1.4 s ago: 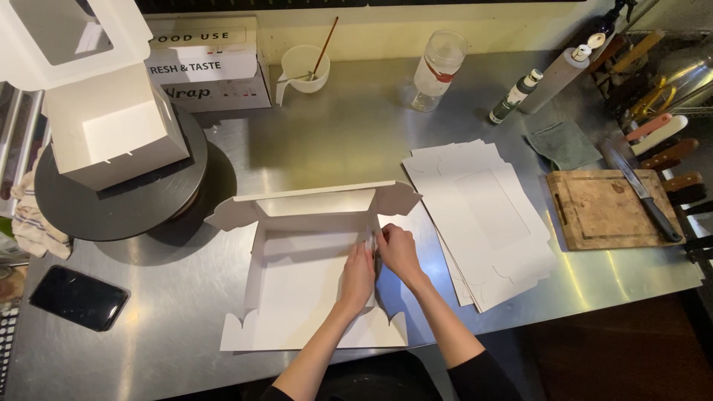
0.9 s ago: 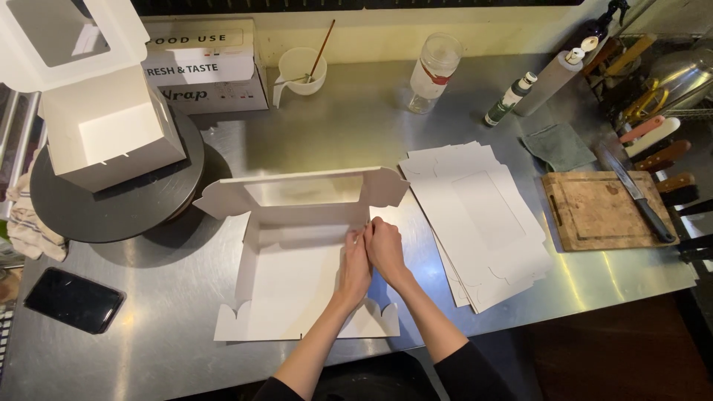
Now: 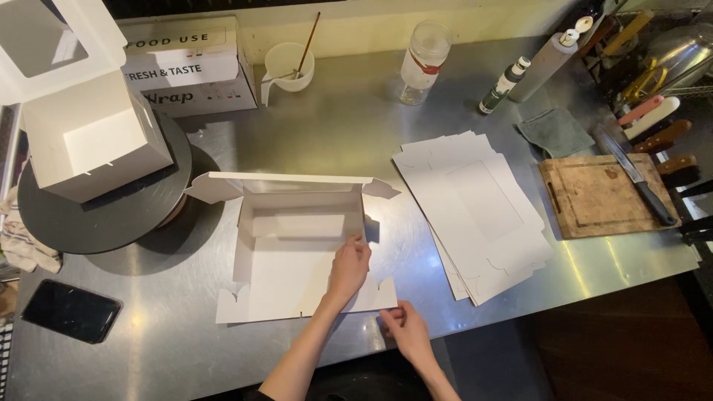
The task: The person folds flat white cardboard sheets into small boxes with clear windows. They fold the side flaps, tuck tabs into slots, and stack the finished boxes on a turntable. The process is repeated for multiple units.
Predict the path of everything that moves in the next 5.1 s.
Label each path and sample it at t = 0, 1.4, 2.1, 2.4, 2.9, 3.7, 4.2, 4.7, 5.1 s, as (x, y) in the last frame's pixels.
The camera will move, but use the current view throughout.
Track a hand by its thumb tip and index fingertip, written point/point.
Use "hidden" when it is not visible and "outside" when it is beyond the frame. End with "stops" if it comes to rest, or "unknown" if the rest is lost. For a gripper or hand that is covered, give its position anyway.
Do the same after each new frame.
white cardboard window box: (301, 245) (292, 246) (290, 247) (291, 248) (301, 235) (299, 234) (285, 233) (304, 226) (290, 297)
left hand: (366, 245)/(362, 239) (346, 245)/(352, 258) (353, 241)/(360, 249) (356, 242)/(363, 256) (367, 251)/(368, 256) (250, 306)/(248, 283) (236, 280)/(235, 276) (243, 218)/(243, 214) (216, 323)/(239, 318)
right hand: (386, 308)/(388, 306) (368, 274)/(363, 257) (374, 259)/(372, 248) (370, 263)/(367, 252) (367, 256)/(368, 252) (262, 267)/(260, 276) (244, 279)/(244, 293) (343, 186)/(346, 177) (343, 246)/(334, 253)

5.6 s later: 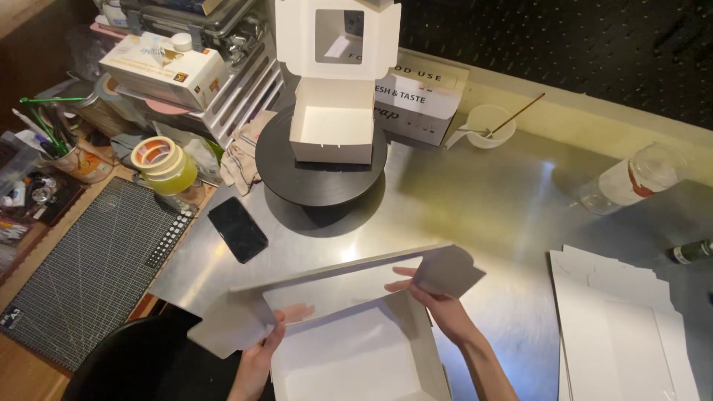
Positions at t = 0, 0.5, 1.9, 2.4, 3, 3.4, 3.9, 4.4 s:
white cardboard window box: (345, 332) (342, 328) (251, 244) stops
white cardboard window box: (624, 332) (624, 332) (608, 360) (654, 391) (615, 355) (472, 319) (462, 330) (475, 322)
left hand: (282, 323)/(290, 321) (288, 299)/(295, 296) unknown
right hand: (410, 284)/(394, 290) (394, 284)/(395, 284) (659, 396)/outside outside (606, 356)/(584, 333) (559, 265)/(570, 261) (522, 274)/(523, 274) (557, 297)/(550, 285)

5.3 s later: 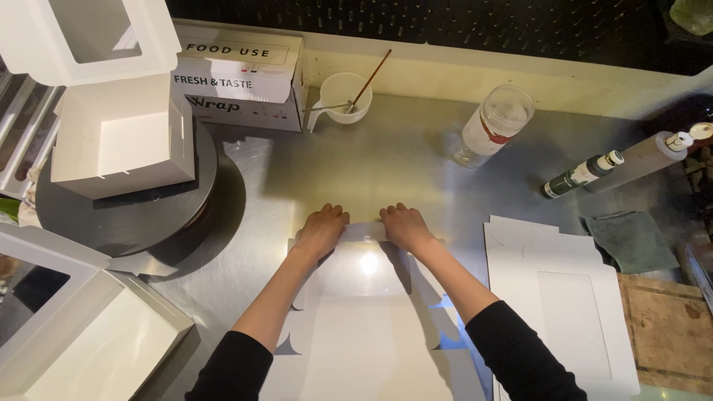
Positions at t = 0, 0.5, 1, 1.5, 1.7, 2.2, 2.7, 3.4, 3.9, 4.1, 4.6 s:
white cardboard window box: (365, 323) (364, 316) (364, 307) (365, 307) (361, 305) (363, 309) (361, 287) (363, 272) (361, 251) (359, 260) (364, 272)
left hand: (342, 228)/(344, 223) (322, 198)/(315, 175) (308, 277)/(283, 267) (312, 271)/(310, 268) (271, 272)/(262, 267) (288, 354)/(277, 344) (325, 335)/(315, 323) (289, 376)/(272, 362) (310, 364)/(304, 340) (276, 383)/(261, 365) (338, 377)/(353, 354)
right hand: (390, 227)/(386, 218) (428, 231)/(442, 210) (428, 305)/(455, 317) (421, 275)/(423, 271) (454, 281)/(459, 278) (438, 341)/(445, 340) (401, 333)/(406, 316) (440, 366)/(444, 360) (419, 359)/(418, 332) (449, 371)/(446, 353) (422, 396)/(431, 344)

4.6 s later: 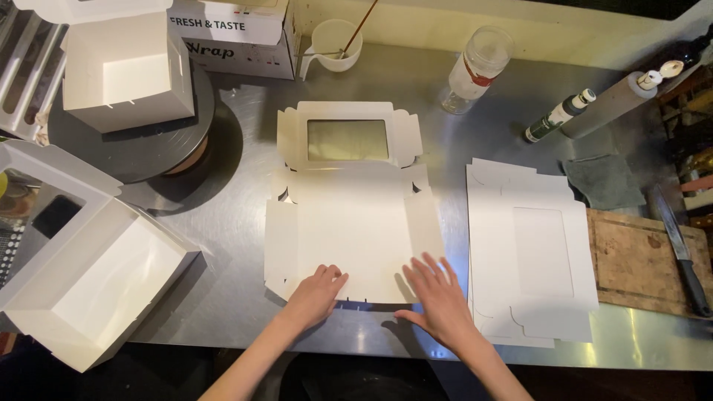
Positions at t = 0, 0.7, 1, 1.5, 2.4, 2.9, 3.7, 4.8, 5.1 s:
white cardboard window box: (352, 206) (350, 213) (349, 218) (349, 223) (341, 240) (339, 260) (285, 245) (273, 240) (268, 222)
left hand: (330, 300)/(342, 280) (350, 330)/(343, 291) (282, 254)/(245, 235) (268, 215)/(267, 206) (272, 215)/(278, 219) (269, 242)/(274, 242) (350, 239)/(344, 242) (330, 232)/(332, 219) (337, 226)/(331, 216)
right hand: (402, 307)/(410, 263) (394, 317)/(396, 285) (333, 255)/(332, 250) (306, 236)/(305, 235) (284, 260)/(282, 263) (271, 257)/(276, 238) (354, 257)/(344, 243) (339, 216)/(342, 218) (350, 247)/(362, 249)

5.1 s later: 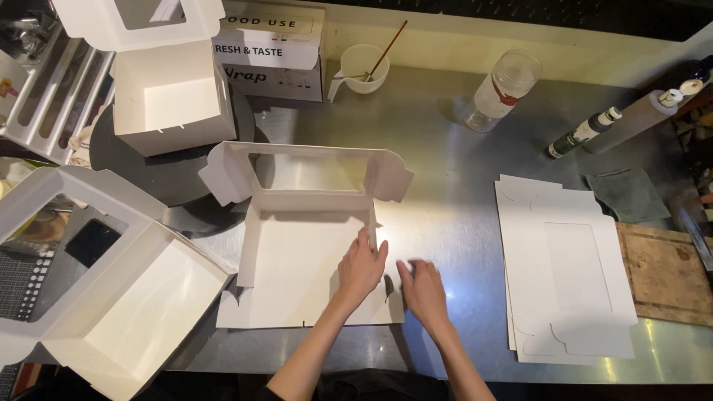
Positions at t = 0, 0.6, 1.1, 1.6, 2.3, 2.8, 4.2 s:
white cardboard window box: (310, 239) (318, 236) (330, 239) (331, 240) (336, 223) (364, 286) (170, 341)
left hand: (380, 242)/(370, 232) (376, 252)/(376, 270) (284, 320)/(271, 320) (287, 326)/(283, 308) (273, 236)/(263, 220) (287, 268)/(309, 262) (52, 382)/outside
right hand: (397, 263)/(404, 264) (388, 271)/(389, 280) (393, 248)/(402, 237) (294, 281)/(303, 294) (396, 227)/(401, 227) (435, 250)/(418, 252) (287, 327)/(290, 282)

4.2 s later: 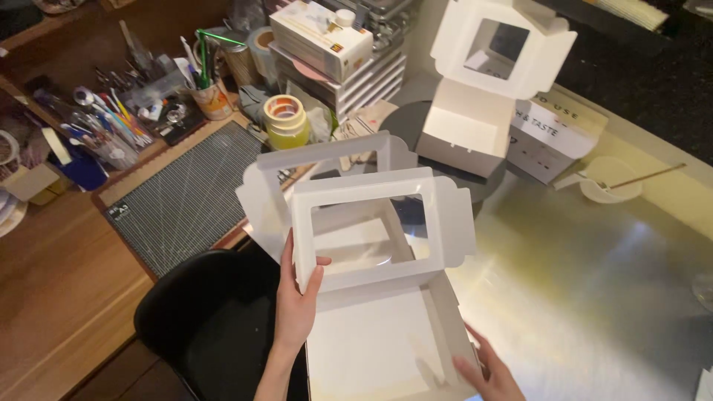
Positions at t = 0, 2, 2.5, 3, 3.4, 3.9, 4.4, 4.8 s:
white cardboard window box: outside outside outside outside outside (538, 337) (528, 325) (529, 306)
right hand: (460, 352)/(469, 316) (452, 385)/(455, 373) outside outside outside outside/(563, 380) (618, 305)/(618, 323) (591, 291)/(604, 283)

